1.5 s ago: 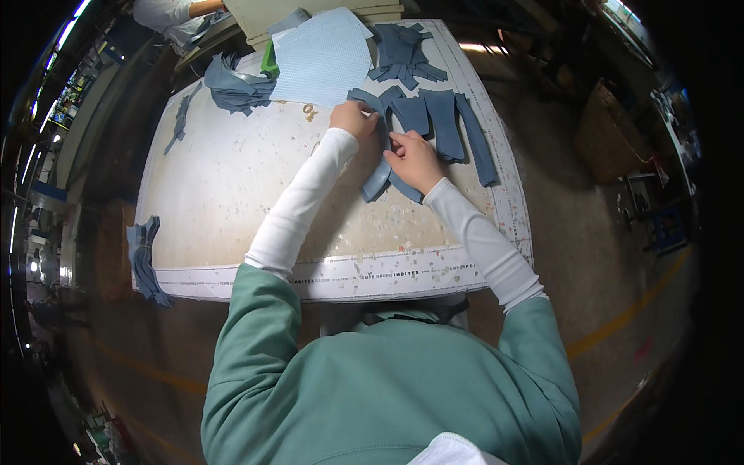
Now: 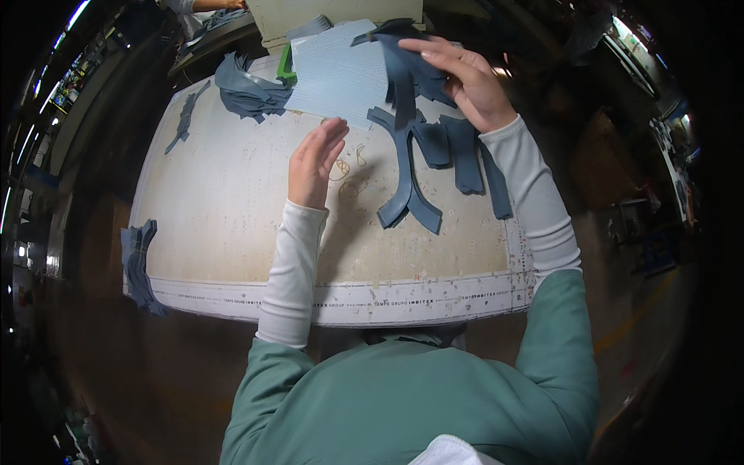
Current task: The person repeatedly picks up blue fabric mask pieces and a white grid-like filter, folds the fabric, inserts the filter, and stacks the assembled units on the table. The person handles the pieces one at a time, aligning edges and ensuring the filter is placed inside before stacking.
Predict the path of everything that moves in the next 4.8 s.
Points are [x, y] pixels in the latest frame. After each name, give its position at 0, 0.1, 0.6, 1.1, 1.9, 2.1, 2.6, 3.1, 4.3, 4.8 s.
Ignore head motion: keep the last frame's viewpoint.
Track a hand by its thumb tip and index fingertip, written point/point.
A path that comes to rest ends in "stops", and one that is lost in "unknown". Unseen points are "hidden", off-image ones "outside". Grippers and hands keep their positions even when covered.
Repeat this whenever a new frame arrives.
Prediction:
short blue fabric panel: [405, 52] [388, 80] [337, 160] [302, 160] [306, 218] [348, 217] [360, 219] [354, 220] [292, 156] [356, 173]
long blue fabric panel: hidden hidden [356, 212] [351, 241] [342, 300] [366, 273] [368, 270] [368, 270] [357, 242] [400, 191]
straight blue fabric strips: [401, 99] [386, 135] [353, 225] [323, 222] [346, 320] [364, 299] [361, 275] stops
curved blue fabric strip: hidden hidden hidden hidden [359, 299] [384, 278] [383, 271] stops
yellow rubber band: hidden [346, 68] [328, 138] [314, 197] [364, 168] [362, 154] [385, 168] stops
left hand: [316, 129]/[337, 120] [300, 128]/[340, 121] [324, 135]/[344, 131] [290, 137]/[301, 137] [298, 188]/[321, 180] [338, 187]/[343, 178] [309, 155]/[316, 150] [313, 157]/[321, 152] [287, 151]/[295, 139] [350, 168]/[367, 167]
right hand: [431, 59]/[406, 52] [411, 90]/[386, 84] [352, 173]/[345, 150] [327, 215]/[333, 204] [362, 179]/[361, 170] [363, 154]/[358, 138] [338, 237]/[353, 199] [356, 244]/[356, 223] [349, 249]/[352, 223] [409, 179]/[407, 175]

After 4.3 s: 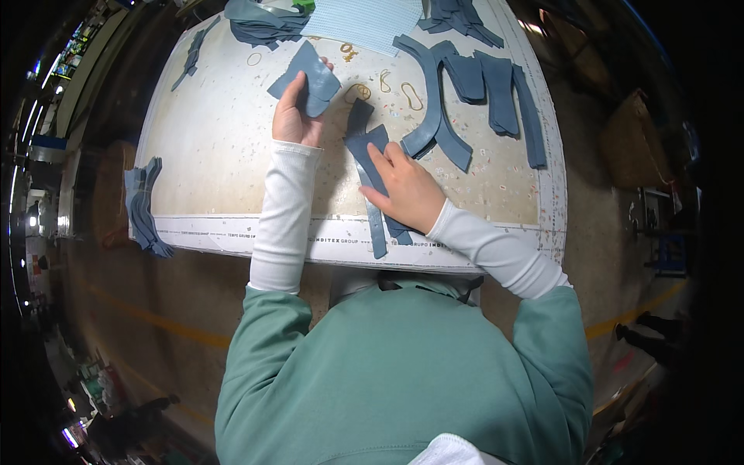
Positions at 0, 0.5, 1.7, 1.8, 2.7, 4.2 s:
short blue fabric panel: [307, 81] [379, 101] [379, 119] [390, 111] [394, 115] [466, 75]
long blue fabric panel: [377, 169] [431, 111] [430, 112] [456, 94] [502, 80] [495, 80]
left hand: [300, 72]/[310, 62] [372, 92]/[392, 93] [402, 116]/[405, 105] [400, 113]/[406, 101] [394, 118]/[392, 104] [293, 82]/[298, 72]
right hand: [367, 181]/[372, 152] [439, 109]/[436, 104] [436, 110]/[441, 101] [460, 92]/[463, 83] [473, 97]/[487, 73] [467, 106]/[477, 109]

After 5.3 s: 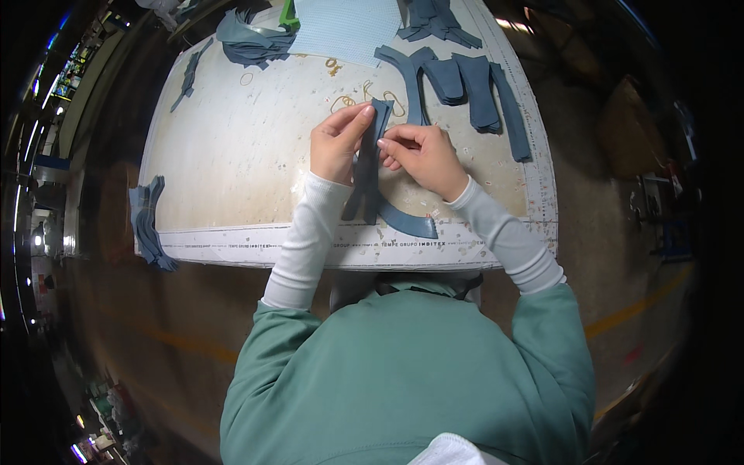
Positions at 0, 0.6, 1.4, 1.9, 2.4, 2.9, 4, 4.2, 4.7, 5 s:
straight blue fabric strips: [367, 163] [498, 64] [509, 109] stops
curved blue fabric strip: [386, 212] [386, 212] [386, 212] [386, 212] [386, 212] [376, 198] [356, 173] [356, 171] [347, 196] [378, 122]
curved blue fabric strip: hidden hidden hidden hidden hidden [376, 198] [346, 144] [345, 139] [347, 151] [369, 83]
left hand: [368, 114]/[369, 106] [479, 88]/[490, 101] [502, 147]/[513, 157] [370, 98]/[382, 97] [313, 110]/[312, 110] [358, 149]/[355, 146] [294, 133]/[280, 126] [331, 190]/[318, 167] [329, 180]/[339, 174] [350, 86]/[349, 89]
right hand: [382, 144]/[380, 147] [501, 44]/[496, 43] [499, 92]/[511, 65] [504, 120]/[515, 90] [499, 85]/[506, 60] [419, 236]/[423, 217] [379, 209]/[375, 177] [377, 198]/[372, 160] [360, 206]/[348, 190] [399, 148]/[385, 122]

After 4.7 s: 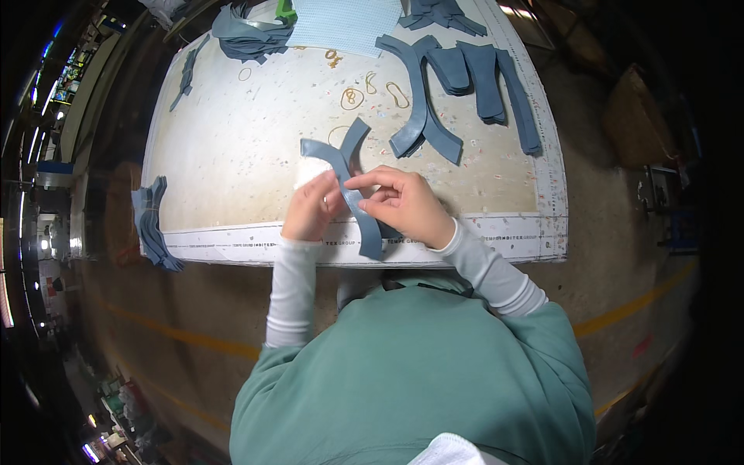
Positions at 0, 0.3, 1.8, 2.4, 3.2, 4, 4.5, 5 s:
curved blue fabric strip: [351, 192] [385, 115] [424, 117] stops
curved blue fabric strip: [350, 145] [371, 74] [433, 138] [436, 141] [438, 137] stops
left hand: [332, 176]/[343, 168] [350, 78]/[350, 81] [430, 89]/[428, 70] stops
right hand: [364, 202]/[352, 186] [404, 142]/[389, 115] [438, 150]/[440, 137] [444, 151]/[442, 141] [446, 152]/[449, 136] [449, 153]/[450, 139] [454, 147]/[448, 139] [443, 154]/[445, 139]

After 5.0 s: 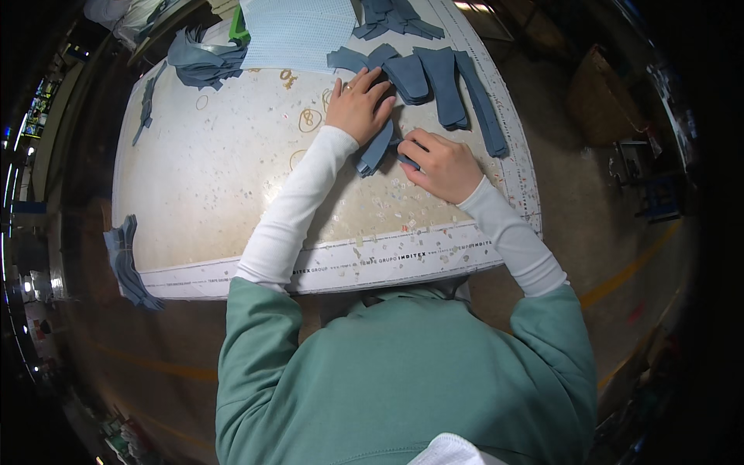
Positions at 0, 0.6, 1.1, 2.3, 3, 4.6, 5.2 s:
curved blue fabric strip: [384, 135] [385, 133] [388, 134] [374, 100] stops
long blue fabric panel: hidden hidden hidden [418, 6] [286, 131] [260, 209] [326, 153]
bunch of curved and straight blue fabric strips: hidden hidden hidden [427, 20] [344, 173] [315, 243] [318, 224]
left hand: [391, 101]/[387, 84] [393, 100]/[388, 83] [393, 101]/[389, 83] [333, 112]/[341, 105] [263, 89]/[299, 75] [214, 144]/[266, 127] [254, 146]/[250, 143]
right hand: [407, 167]/[407, 151] [408, 152]/[400, 138] [410, 162]/[407, 150] outside [326, 169]/[313, 157] [334, 125]/[330, 114] [315, 181]/[332, 157]

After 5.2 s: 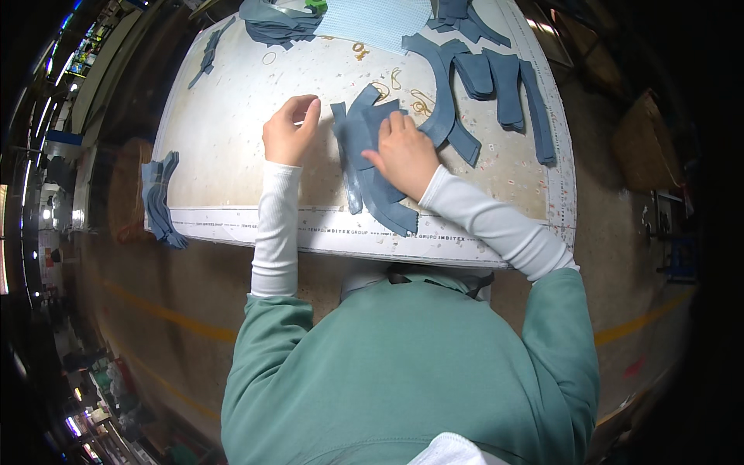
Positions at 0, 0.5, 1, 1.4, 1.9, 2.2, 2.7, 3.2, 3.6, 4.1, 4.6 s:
long blue fabric panel: [386, 126] [401, 126] [328, 92] [317, 106] [271, 103] [266, 108] [358, 75] [411, 86] [400, 95] [506, 89] [507, 88]
short blue fabric panel: [362, 145] [362, 145] [362, 145] [362, 145] [362, 145] [352, 140] [477, 63] [473, 74] stops
bunch of curved and straight blue fabric strips: [374, 189] [374, 189] [374, 189] [374, 189] [374, 189] [374, 189] [374, 189] [374, 189] [374, 189] [374, 189] [360, 168]
left hand: [318, 104]/[313, 102] [347, 91]/[354, 118] [293, 79]/[334, 68] [287, 84]/[326, 74] [281, 89]/[289, 79] [281, 93]/[291, 84] [364, 64]/[384, 60] [412, 79]/[424, 72] [396, 64]/[420, 66] [318, 71]/[322, 66] [340, 107]/[331, 111]
right hand: [371, 150]/[391, 130] [398, 118]/[397, 103] [382, 143]/[379, 111] [387, 124]/[380, 103] [362, 120]/[362, 98] [352, 134]/[363, 124] [491, 54]/[491, 50] [473, 65]/[478, 64] [412, 100]/[415, 94] [517, 82]/[519, 72] [394, 165]/[390, 140]

